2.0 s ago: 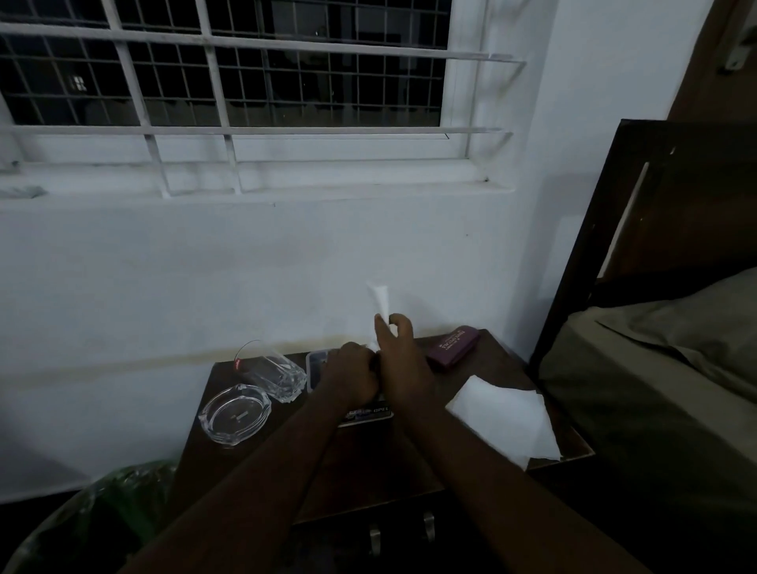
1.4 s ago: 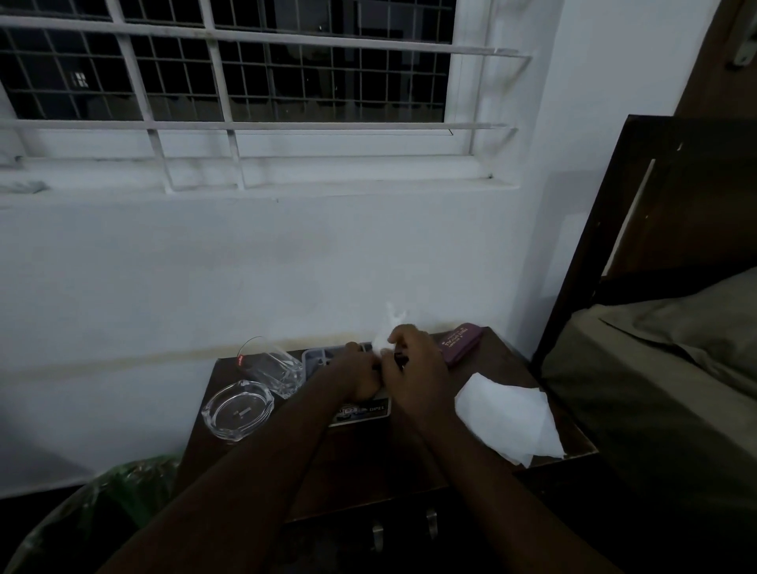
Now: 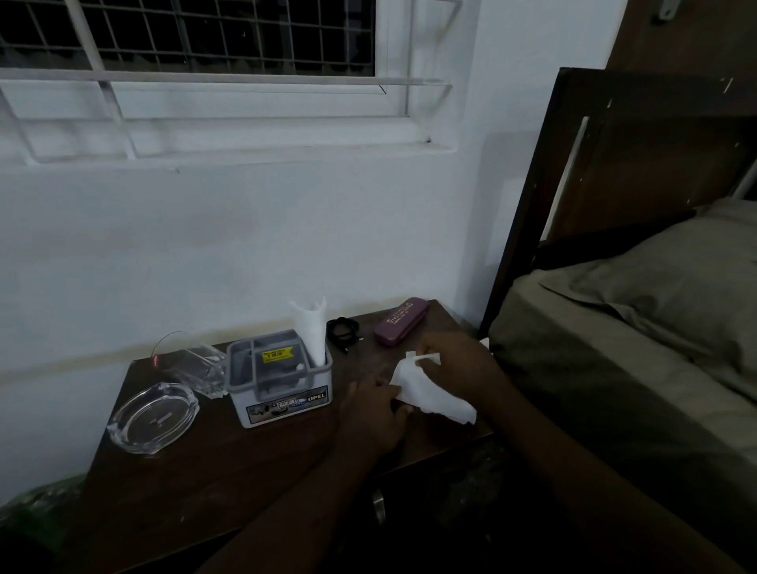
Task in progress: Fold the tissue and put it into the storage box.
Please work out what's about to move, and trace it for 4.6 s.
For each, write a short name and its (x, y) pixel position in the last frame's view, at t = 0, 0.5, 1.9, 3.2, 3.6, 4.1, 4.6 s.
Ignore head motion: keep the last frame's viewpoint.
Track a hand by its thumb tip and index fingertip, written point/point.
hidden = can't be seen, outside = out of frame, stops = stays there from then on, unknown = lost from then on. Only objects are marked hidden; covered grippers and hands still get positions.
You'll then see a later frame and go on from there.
white tissue: (431, 391) (435, 396) (271, 279) (261, 295) (259, 306) (276, 315) (270, 310)
left hand: (411, 404)/(402, 385) (407, 403)/(406, 391) (278, 304)/(254, 284) (267, 323)/(244, 319) (269, 327)/(251, 319) (256, 324)/(253, 325) (263, 326)/(243, 295)
right hand: (420, 357)/(420, 356) (432, 385)/(432, 365) (274, 267)/(270, 256) (276, 315)/(277, 282) (268, 325)/(270, 302) (281, 314)/(273, 290) (274, 312)/(280, 273)

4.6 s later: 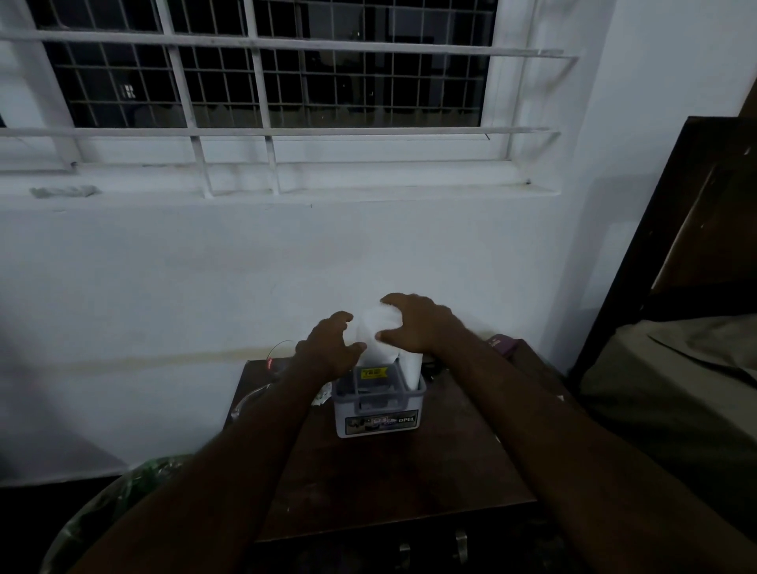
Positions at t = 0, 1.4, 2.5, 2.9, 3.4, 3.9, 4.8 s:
white tissue: (558, 406) (558, 406) (564, 448) (565, 449) (553, 435) (333, 340) (341, 376)
left hand: (365, 345)/(348, 315) (463, 357)/(471, 346) (504, 444)/(501, 413) (516, 445)/(501, 445) (504, 455)/(492, 433) (326, 333)/(344, 318) (355, 339)/(345, 342)
right hand: (378, 334)/(383, 299) (530, 359)/(524, 355) (562, 462)/(556, 461) (533, 436)/(531, 428) (526, 433)/(512, 411) (346, 348)/(350, 336) (363, 353)/(357, 340)

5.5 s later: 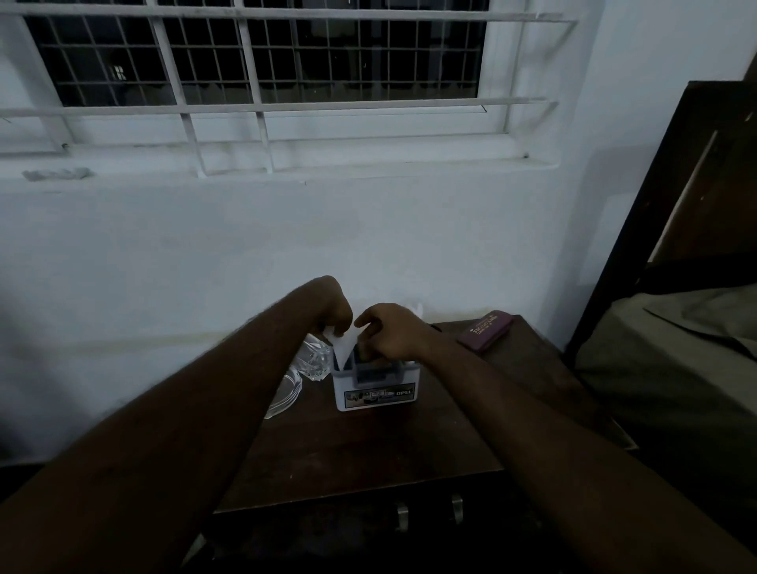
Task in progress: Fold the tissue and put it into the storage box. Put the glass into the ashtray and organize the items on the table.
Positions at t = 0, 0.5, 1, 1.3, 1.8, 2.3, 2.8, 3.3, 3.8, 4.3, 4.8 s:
white tissue: (343, 344) (340, 349) (334, 345) (336, 345) (337, 350) (344, 343) (337, 327) (329, 310) stops
grey plastic storage box: (376, 379) (376, 379) (376, 379) (376, 379) (376, 379) (379, 359) (373, 332) (363, 330) stops
clear drinking glass: (312, 357) (312, 357) (312, 357) (312, 357) (312, 357) (312, 357) (312, 357) (312, 357) (295, 354) (281, 339) (278, 314)
clear glass ashtray: (283, 392) (283, 392) (283, 392) (283, 392) (283, 392) (283, 392) (283, 392) (283, 392) (258, 387) (268, 380) (286, 349)
left hand: (345, 329)/(340, 327) (331, 333)/(332, 326) (341, 330)/(341, 331) (340, 329)/(339, 330) (343, 330)/(331, 330) (337, 331)/(337, 318) (335, 301)/(337, 295) (325, 301)/(315, 287) (268, 405)/(272, 352) (285, 408)/(263, 339) (289, 371)/(268, 315)
right hand: (367, 352)/(358, 327) (360, 349)/(351, 333) (359, 342)/(348, 345) (357, 351)/(346, 343) (380, 352)/(372, 344) (400, 344)/(385, 349) (388, 315)/(374, 317) (358, 297)/(351, 290) (265, 348)/(288, 328) (255, 332)/(279, 311) (264, 314)/(284, 278)

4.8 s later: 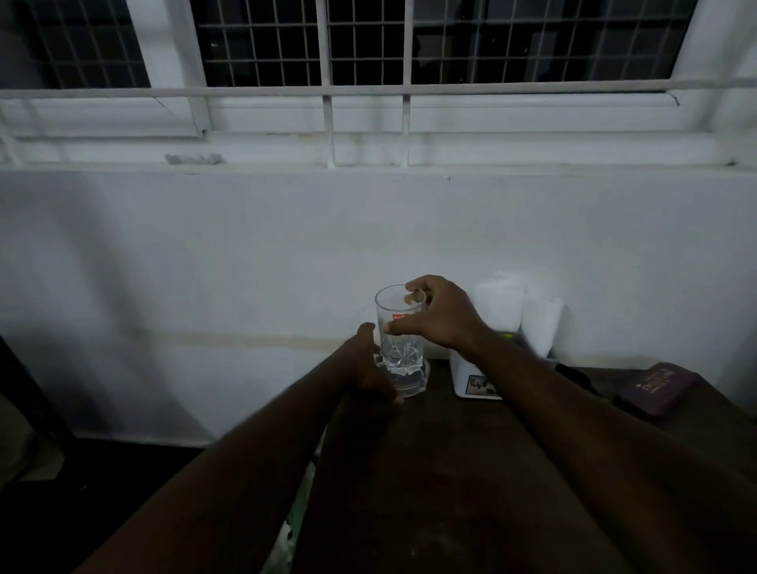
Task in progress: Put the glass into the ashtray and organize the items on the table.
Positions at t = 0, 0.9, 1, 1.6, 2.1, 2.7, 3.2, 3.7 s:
purple glasses case: (656, 389) (656, 389) (656, 389) (656, 389) (656, 389) (651, 387) (636, 385) (633, 385)
left hand: (403, 402)/(379, 329) (398, 403)/(388, 336) (402, 401)/(400, 340) (487, 379)/(441, 343) (495, 390)/(474, 352) (653, 456)/(616, 384) (666, 469)/(645, 407) (667, 455)/(658, 413)
right hand: (385, 328)/(407, 288) (384, 346)/(412, 308) (388, 346)/(420, 298) (547, 362)/(556, 354) (525, 383)/(533, 361) (623, 390)/(682, 387) (644, 415)/(663, 381) (651, 396)/(662, 380)

